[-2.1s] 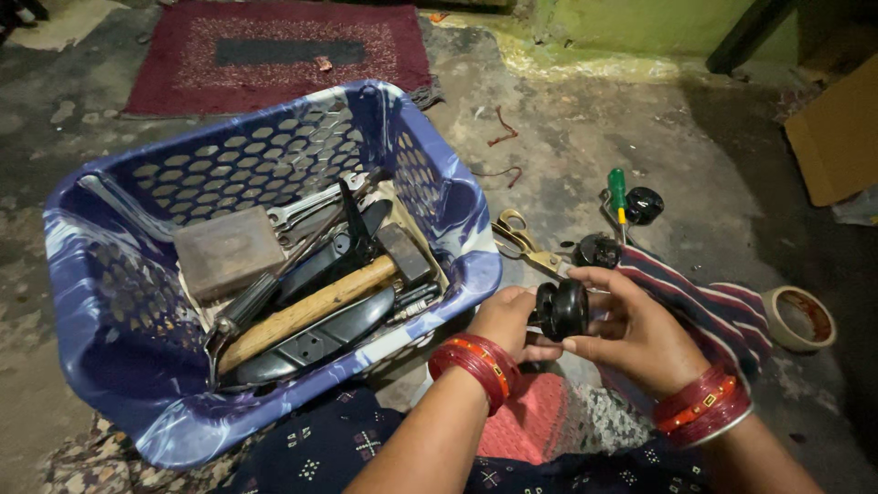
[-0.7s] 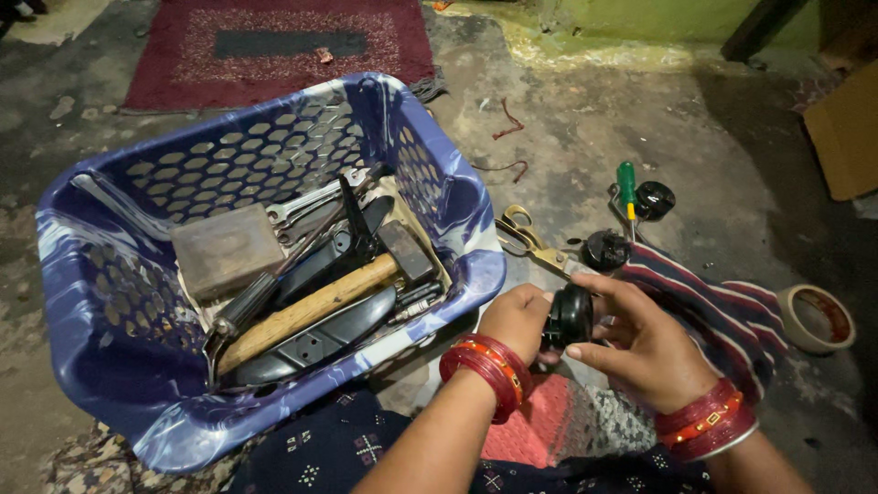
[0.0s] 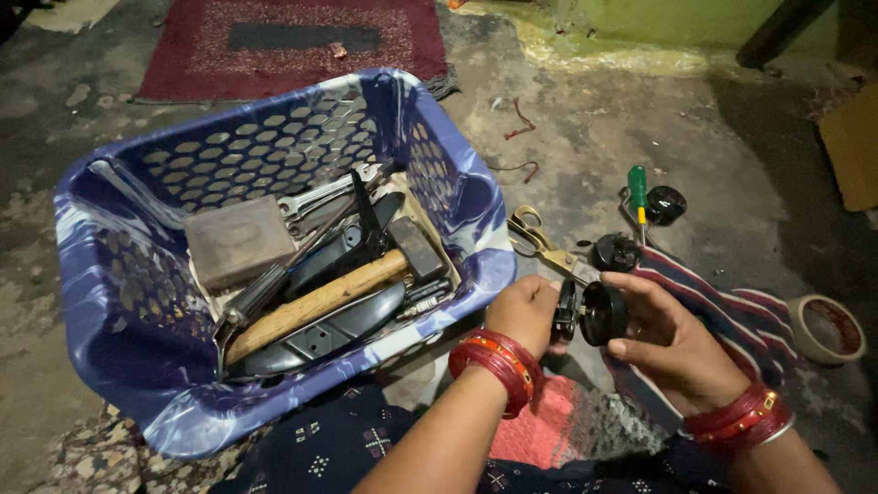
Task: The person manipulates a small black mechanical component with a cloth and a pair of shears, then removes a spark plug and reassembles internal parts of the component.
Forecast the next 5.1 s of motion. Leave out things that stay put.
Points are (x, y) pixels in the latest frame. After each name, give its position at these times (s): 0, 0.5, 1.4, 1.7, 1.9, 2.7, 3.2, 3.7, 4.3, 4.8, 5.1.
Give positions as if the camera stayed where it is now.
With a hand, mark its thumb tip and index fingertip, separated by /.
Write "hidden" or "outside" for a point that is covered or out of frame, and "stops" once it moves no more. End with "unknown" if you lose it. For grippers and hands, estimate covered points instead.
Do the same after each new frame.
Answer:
left hand: (555, 284)/(560, 305) (555, 281)/(553, 293) (559, 277)/(552, 286) (555, 273)/(547, 284) (556, 274)/(544, 287) (558, 274)/(549, 283) (560, 276)/(549, 285) (547, 276)/(540, 286) (547, 282)/(542, 291) (556, 288)/(554, 304) (560, 283)/(553, 295)
right hand: (612, 349)/(604, 280) (596, 354)/(600, 282) (610, 329)/(599, 277) (612, 317)/(581, 280) (616, 319)/(587, 289) (612, 318)/(593, 283) (614, 317)/(587, 283) (580, 344)/(584, 277) (600, 338)/(596, 289) (615, 311)/(605, 318) (624, 309)/(609, 320)

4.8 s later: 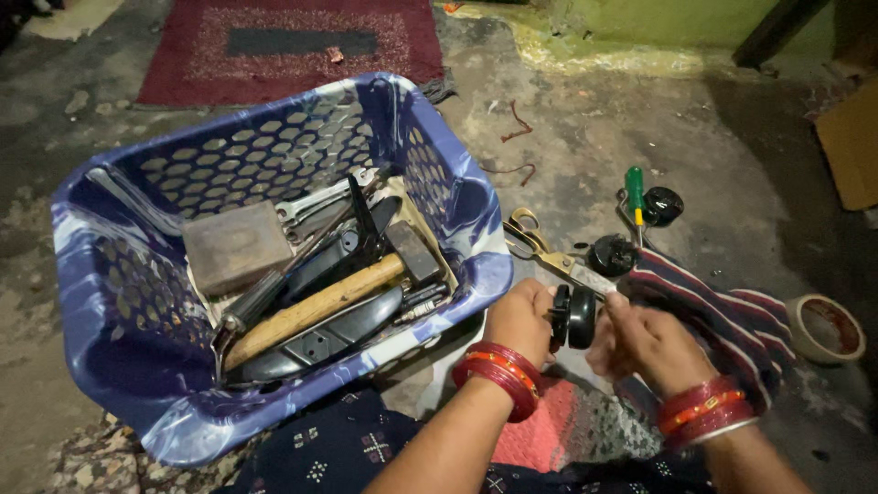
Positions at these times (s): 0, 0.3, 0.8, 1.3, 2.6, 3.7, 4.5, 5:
round black bicycle bell: (575, 317) (573, 319) (565, 310) (570, 323) (595, 304) (601, 310) (545, 307) hidden
navy, red and white striped cloth: (713, 316) (713, 316) (713, 316) (713, 316) (713, 316) (713, 316) (689, 334) (645, 310)
left hand: (552, 289)/(550, 306) (555, 284)/(549, 296) (545, 282)/(546, 301) (540, 307)/(551, 313) (579, 306)/(568, 276) (585, 295)/(597, 284) (523, 283)/(547, 297) (570, 346)/(577, 324)
right hand: (611, 312)/(601, 319) (620, 310)/(606, 321) (622, 312)/(612, 298) (555, 362)/(576, 282) (598, 349)/(605, 273) (604, 346)/(609, 280) (665, 330)/(667, 317) (588, 301)/(572, 288)

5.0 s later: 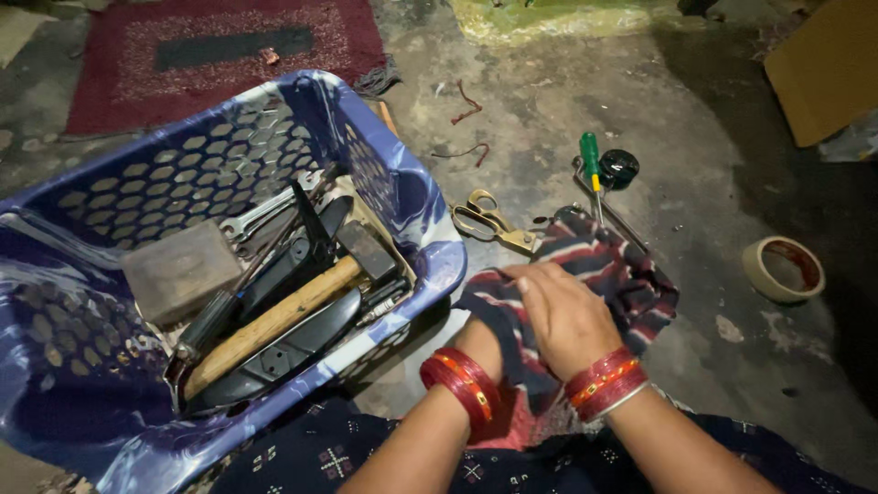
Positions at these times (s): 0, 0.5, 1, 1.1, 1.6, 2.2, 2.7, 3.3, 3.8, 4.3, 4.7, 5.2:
round black bicycle bell: hidden hidden hidden hidden hidden hidden hidden (528, 323) (492, 281) (484, 270) (495, 282) (460, 259)
navy, red and white striped cloth: (583, 285) (571, 291) (566, 292) (569, 294) (556, 295) (556, 287) (608, 276) (609, 280) (606, 270) (594, 273) (545, 275) (585, 275)
left hand: (527, 328)/(532, 304) (484, 275)/(487, 257) (514, 285)/(523, 274) (484, 284)/(502, 268) (513, 288)/(539, 294) (509, 271)/(522, 272) (473, 262)/(510, 268) (516, 278)/(545, 293) (461, 249)/(509, 272) (446, 243)/(502, 251) (462, 238)/(514, 270) (412, 234)/(477, 243)
right hand: (524, 286)/(511, 273) (513, 312)/(514, 280) (547, 306)/(548, 260) (525, 317)/(532, 266) (560, 289)/(541, 280) (593, 243)/(579, 227) (509, 297)/(499, 265) (540, 265)/(527, 256) (510, 291)/(517, 253) (528, 325)/(500, 299) (553, 291)/(525, 252) (517, 337)/(473, 289)

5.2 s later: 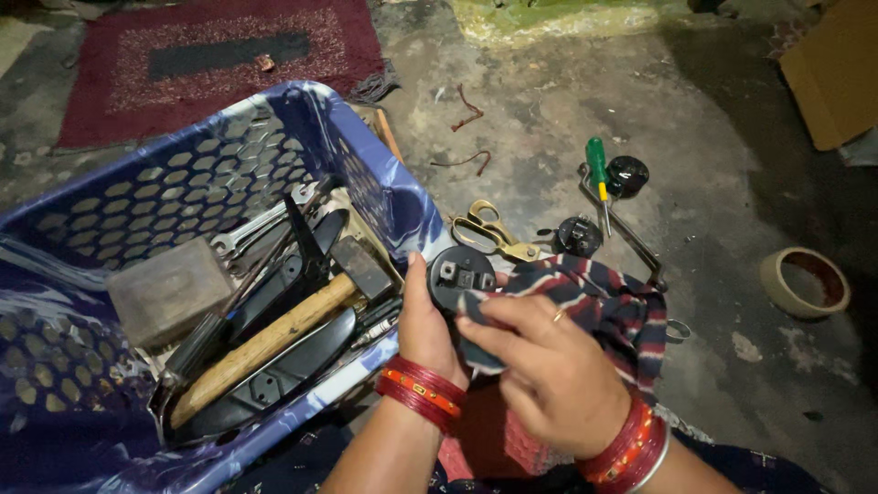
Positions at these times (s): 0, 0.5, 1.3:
round black bicycle bell: (461, 280) (468, 283) (510, 308)
navy, red and white striped cloth: (593, 305) (607, 299) (570, 320)
left hand: (411, 254)/(479, 263) (423, 259)/(484, 269) (461, 282)/(494, 296)
right hand: (520, 367)/(473, 318) (543, 337)/(497, 301) (559, 303)/(544, 277)

